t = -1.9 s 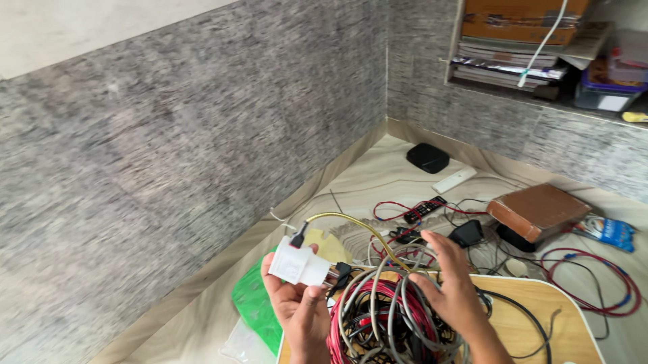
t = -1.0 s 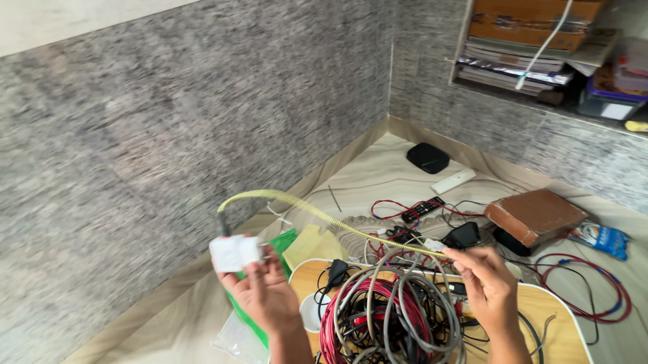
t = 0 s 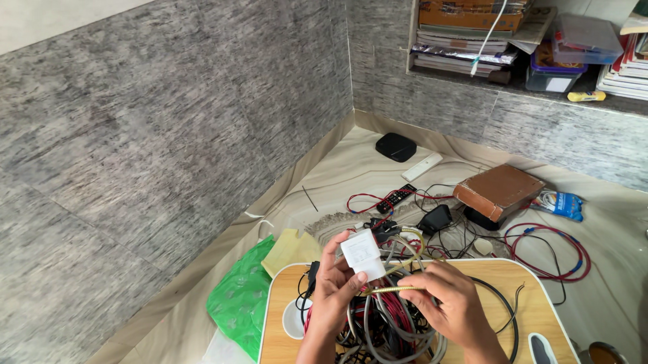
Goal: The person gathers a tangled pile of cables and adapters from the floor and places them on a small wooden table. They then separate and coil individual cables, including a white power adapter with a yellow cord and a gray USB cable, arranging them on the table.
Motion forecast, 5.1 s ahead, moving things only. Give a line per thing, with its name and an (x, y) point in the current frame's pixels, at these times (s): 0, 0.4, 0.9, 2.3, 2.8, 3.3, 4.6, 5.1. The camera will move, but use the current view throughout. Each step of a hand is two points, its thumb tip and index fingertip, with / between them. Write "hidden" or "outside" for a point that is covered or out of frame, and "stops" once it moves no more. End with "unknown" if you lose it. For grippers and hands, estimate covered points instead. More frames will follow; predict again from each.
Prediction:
white power adapter with yellow cord: (362, 255) (372, 256) (373, 259) (420, 289) (422, 291) (423, 301) (362, 261) (366, 267)
left hand: (367, 275)/(347, 232) (384, 294)/(355, 230) (396, 307)/(358, 229) (432, 343)/(417, 260) (436, 344)/(419, 257) (430, 357)/(421, 269) (385, 303)/(352, 238) (379, 304)/(356, 238)
right hand: (404, 291)/(406, 281) (416, 285)/(413, 278) (423, 278)/(427, 270) (460, 253)/(458, 248) (466, 250)/(464, 243) (455, 246)/(454, 241) (457, 258)/(457, 239) (473, 271)/(473, 250)

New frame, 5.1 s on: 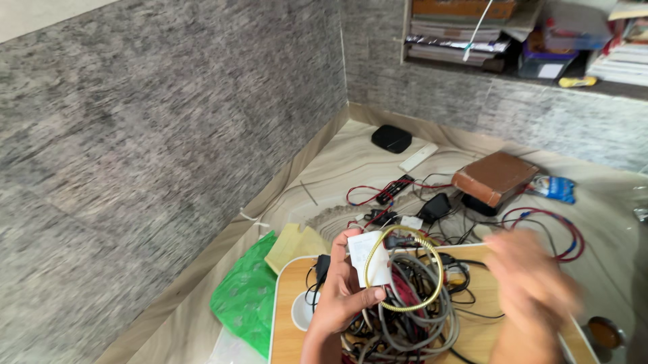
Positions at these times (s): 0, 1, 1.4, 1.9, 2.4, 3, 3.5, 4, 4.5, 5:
white power adapter with yellow cord: (370, 259) (400, 272) (375, 248) (357, 239) (365, 245) (372, 253) (342, 238) (376, 248) (387, 257) (401, 280)
left hand: (385, 295)/(358, 230) (413, 313)/(396, 245) (390, 284)/(363, 225) (370, 262)/(344, 220) (387, 273)/(347, 222) (391, 284)/(357, 224) (368, 259)/(326, 220) (389, 279)/(364, 225) (406, 294)/(384, 232) (403, 310)/(383, 237)
right hand: (476, 257)/(475, 237) (425, 235)/(421, 229) (398, 252)/(393, 236) (386, 281)/(381, 256) (397, 272)/(389, 247) (397, 273)/(397, 237) (393, 293)/(385, 274) (400, 304)/(404, 296) (394, 278)/(401, 267) (414, 259)/(400, 245)

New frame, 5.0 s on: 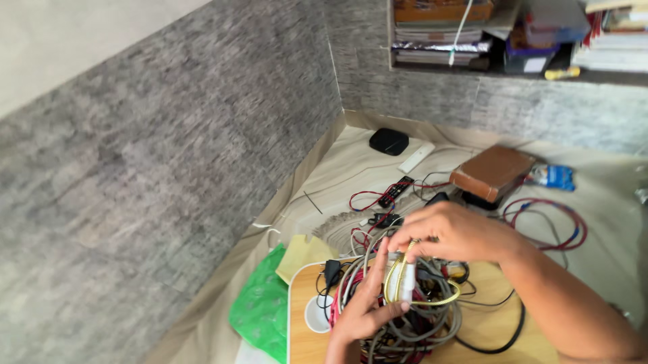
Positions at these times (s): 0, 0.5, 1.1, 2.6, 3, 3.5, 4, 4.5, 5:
white power adapter with yellow cord: (402, 281) (393, 280) (402, 284) (377, 259) (332, 246) (354, 249) (400, 279) (390, 277) (391, 274)
left hand: (408, 310)/(382, 240) (397, 311)/(376, 244) (392, 303)/(395, 252) (366, 268)/(360, 241) (339, 258)/(313, 244) (364, 263)/(342, 242) (400, 295)/(390, 259) (383, 291)/(374, 252) (379, 285)/(374, 249)
right hand: (411, 260)/(396, 248) (396, 247)/(384, 244) (395, 243)/(393, 241) (400, 254)/(390, 244) (395, 295)/(385, 279) (399, 293)/(401, 282) (395, 257)/(384, 251) (405, 253)/(386, 242) (408, 248)/(390, 241)

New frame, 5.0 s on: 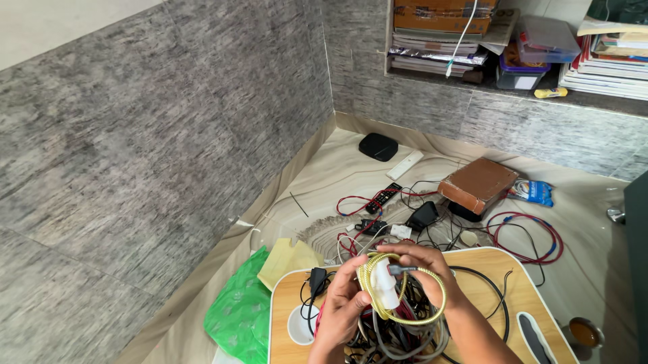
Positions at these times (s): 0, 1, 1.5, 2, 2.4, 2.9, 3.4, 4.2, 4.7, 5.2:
white power adapter with yellow cord: (382, 284) (350, 257) (349, 251) (347, 252) (363, 252) (350, 244) (356, 241) (353, 242) stops
left hand: (370, 295)/(366, 258) (349, 281)/(334, 243) (363, 274)/(338, 243) (358, 271)/(327, 240) (375, 271)/(348, 242) (360, 260)/(332, 238) (371, 255)/(342, 232) (360, 256)/(336, 234) stops
right hand: (401, 259)/(383, 251) (386, 291)/(375, 272) (401, 308)/(389, 309) (398, 307)/(390, 303) (404, 285)/(401, 278) (422, 270)/(415, 263) (419, 264)/(413, 256) (430, 250)/(435, 240) (432, 249)/(438, 238) (433, 246)/(437, 232)

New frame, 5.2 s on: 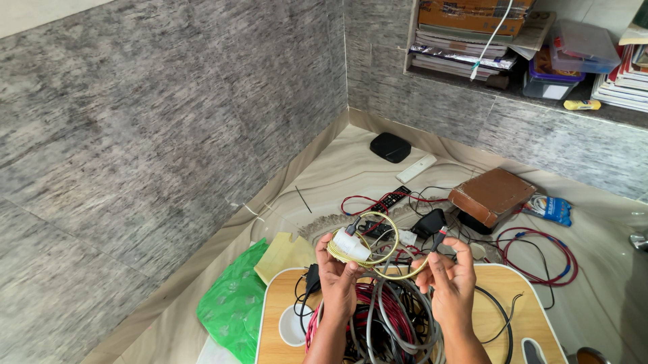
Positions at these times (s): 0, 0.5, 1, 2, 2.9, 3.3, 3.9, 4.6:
white power adapter with yellow cord: (350, 246) (349, 246) (349, 246) (368, 250) (392, 271) (324, 282) (258, 312) (296, 304)
left hand: (356, 261)/(332, 235) (355, 261)/(331, 234) (355, 260)/(332, 234) (378, 271)/(353, 240) (393, 292)/(378, 256) (334, 299)/(309, 258) (265, 317)/(244, 292) (301, 315)/(280, 283)
right hand: (434, 255)/(440, 241) (423, 254)/(425, 236) (413, 257)/(408, 242) (413, 265)/(419, 237) (408, 298)/(411, 289) (397, 293)/(405, 277) (322, 291)/(313, 283) (353, 298)/(367, 296)

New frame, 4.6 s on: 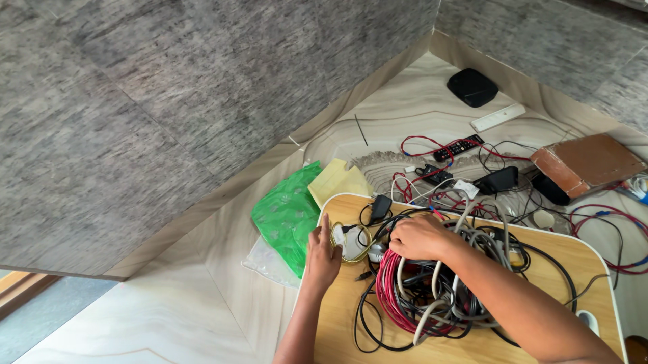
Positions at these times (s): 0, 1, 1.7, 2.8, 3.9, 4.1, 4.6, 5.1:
tangled bundle of red, gray and black cables: (437, 278) (468, 292) (479, 288) (486, 269) (470, 260) (452, 264) (458, 265) (460, 260)
black power adapter with thin cord: (381, 208) (379, 202) (414, 219) (405, 197) hidden hidden hidden hidden
left hand: (336, 249)/(321, 215) (386, 232)/(379, 206) (387, 220)/(395, 214) (395, 228)/(390, 201) (431, 310)/(426, 279) (415, 312)/(413, 304) (400, 307)/(400, 315) (350, 277)/(348, 292)
right hand: (394, 245)/(409, 246) (446, 261)/(449, 262) (463, 257)/(461, 259) (484, 238)/(487, 229) (504, 287)/(499, 268) (474, 295)/(466, 283) (519, 283)/(529, 272) (471, 304)/(478, 282)

